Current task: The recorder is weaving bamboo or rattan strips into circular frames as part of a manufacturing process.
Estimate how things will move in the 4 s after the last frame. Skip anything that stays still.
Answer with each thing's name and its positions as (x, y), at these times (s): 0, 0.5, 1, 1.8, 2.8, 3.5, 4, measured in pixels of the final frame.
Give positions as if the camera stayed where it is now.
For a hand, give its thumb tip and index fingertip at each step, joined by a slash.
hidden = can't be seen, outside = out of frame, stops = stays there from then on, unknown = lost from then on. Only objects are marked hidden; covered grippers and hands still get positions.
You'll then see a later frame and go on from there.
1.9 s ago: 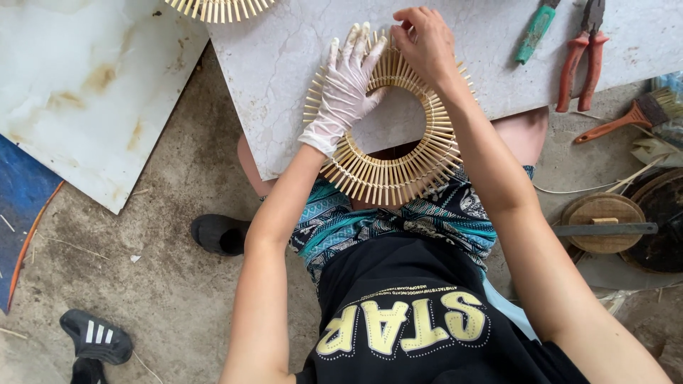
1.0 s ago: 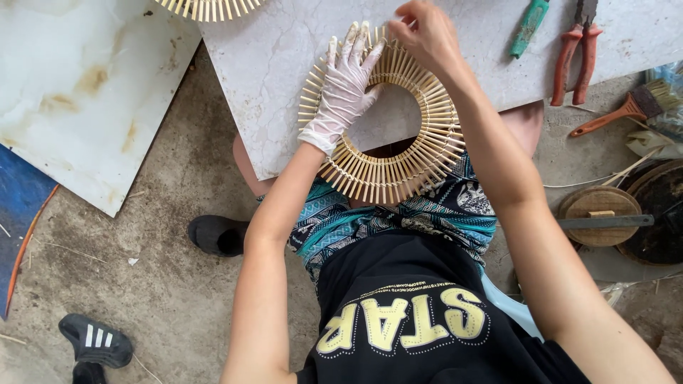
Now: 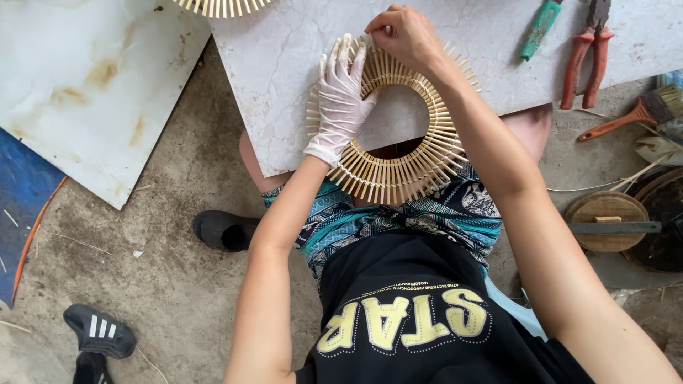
bamboo spoke ring frame: (392, 119) (390, 117) (390, 114) (395, 117) (399, 114) (407, 115) (404, 111)
left hand: (379, 94)/(358, 41) (381, 90)/(362, 42) (385, 87)/(357, 35) (391, 90)/(390, 36) (403, 86)/(401, 32) (401, 85)/(395, 31) (395, 87)/(371, 39)
right hand: (377, 33)/(370, 28) (398, 29)/(395, 23) (423, 15)/(421, 7) (397, 26)/(395, 18) (423, 28)/(421, 19) (404, 26)/(405, 19) (427, 23)/(428, 12)

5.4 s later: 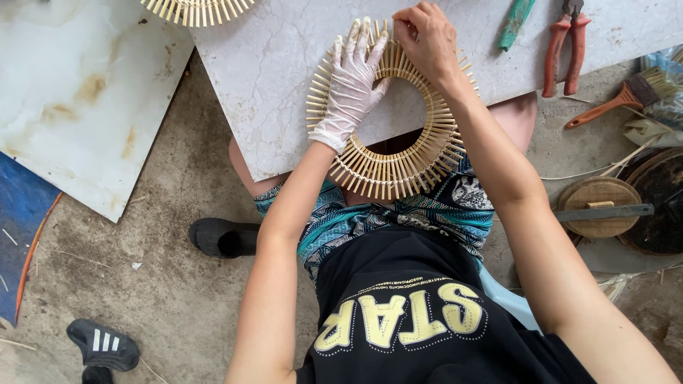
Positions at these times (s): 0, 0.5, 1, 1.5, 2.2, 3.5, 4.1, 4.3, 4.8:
bamboo spoke ring frame: (392, 111) (391, 113) (390, 115) (384, 114) (389, 113) (380, 113) (382, 120) stops
left hand: (390, 80)/(382, 28) (404, 88)/(407, 34) (410, 93)/(416, 37) (368, 88)/(357, 51) (380, 82)/(360, 28) (372, 90)/(357, 44) (372, 94)/(355, 39) (370, 98)/(353, 42) (380, 98)/(366, 38)
right hand: (400, 23)/(399, 17) (429, 29)/(429, 24) (440, 41)/(442, 27) (426, 32)/(427, 12) (378, 25)/(373, 19) (406, 20)/(405, 9) (362, 34)/(365, 31) (365, 35)/(361, 27) (395, 33)/(391, 21)

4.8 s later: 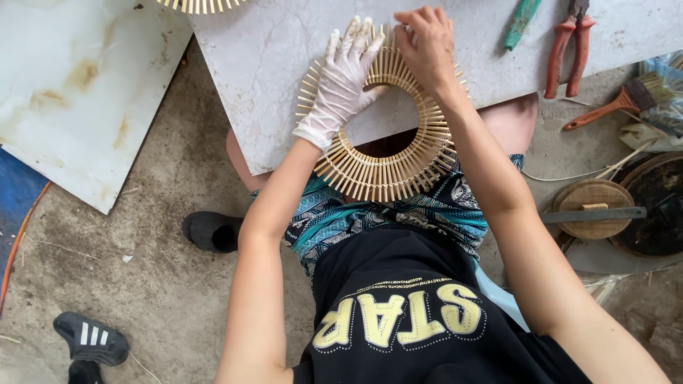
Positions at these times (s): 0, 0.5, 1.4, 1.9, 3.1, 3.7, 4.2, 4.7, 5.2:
left hand: (385, 93)/(373, 31) (384, 88)/(386, 34) (378, 91)/(367, 41) (382, 91)/(374, 41) (384, 89)/(371, 31) (386, 88)/(364, 30) (402, 90)/(403, 36) (376, 90)/(357, 44) (386, 83)/(377, 27)
right hand: (402, 28)/(399, 15) (402, 28)/(400, 24) (385, 34)/(380, 27) (383, 24)/(384, 23) (397, 28)/(395, 17) (391, 20)/(388, 12) (427, 32)/(428, 25) (439, 20)/(439, 4) (391, 19)/(387, 13)

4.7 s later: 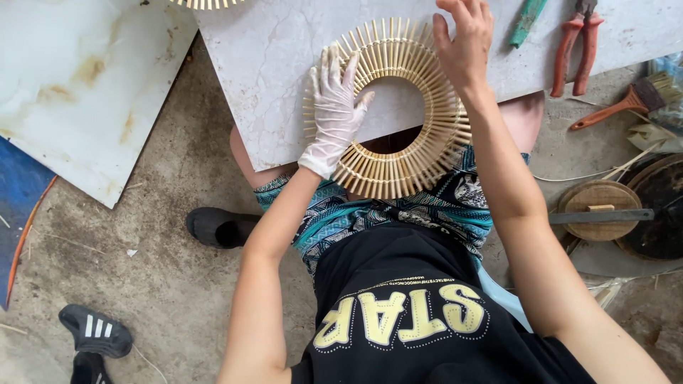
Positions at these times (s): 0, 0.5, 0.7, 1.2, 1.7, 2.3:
bamboo spoke ring frame: (387, 111) (389, 110) (387, 110) (385, 101) (361, 74) (352, 81)
left hand: (375, 90)/(357, 45) (386, 83)/(376, 28) (387, 82)/(380, 25) (402, 135)/(401, 105) (327, 82)/(356, 61) (339, 91)/(302, 44)
right hand: (438, 19)/(438, 4) (389, 19)/(386, 14) (398, 19)/(397, 11) (500, 21)/(499, 9) (552, 59)/(537, 53) (399, 159)/(394, 173)

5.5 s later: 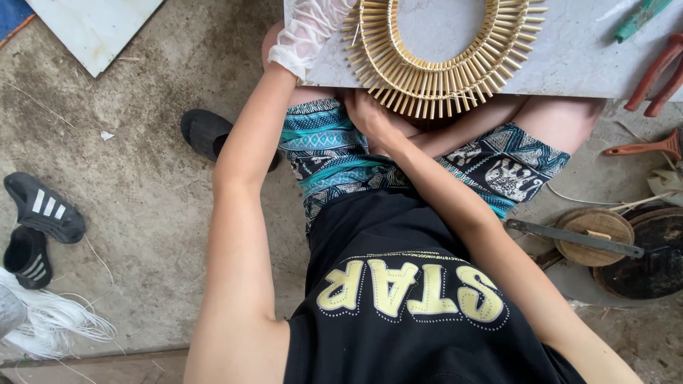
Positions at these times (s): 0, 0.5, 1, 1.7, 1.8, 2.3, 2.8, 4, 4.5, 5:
bamboo spoke ring frame: hidden hidden hidden (433, 36) (433, 38) (426, 37) (434, 40) (432, 43) (418, 53) (423, 50)
right hand: (348, 97)/(354, 94) (355, 105)/(355, 84) (398, 132)/(402, 129) (433, 142)/(420, 148) (452, 142)/(440, 149) (491, 22)/(501, 14) outside (485, 74)/(494, 69) (430, 154)/(420, 161) (436, 158)/(428, 162)

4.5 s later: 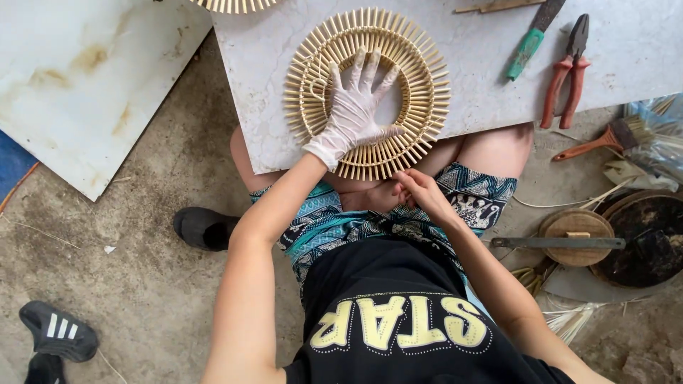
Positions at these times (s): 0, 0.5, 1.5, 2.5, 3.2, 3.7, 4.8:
bamboo spoke ring frame: (367, 94) (366, 96) (264, 138) (367, 84) outside outside outside
bamboo spoke ring frame: (235, 4) (235, 4) (235, 4) (235, 4) (235, 4) (235, 4) outside
left hand: (405, 133)/(395, 65) (406, 130)/(397, 68) (227, 152)/(233, 128) (290, 127)/(302, 119) outside outside (344, 84)/(312, 23)
right hand: (401, 174)/(394, 182) (405, 176)/(400, 181) (429, 130)/(442, 104) (455, 101)/(462, 86) (465, 95)/(466, 91) (469, 105)/(471, 102) (469, 103)/(469, 97)

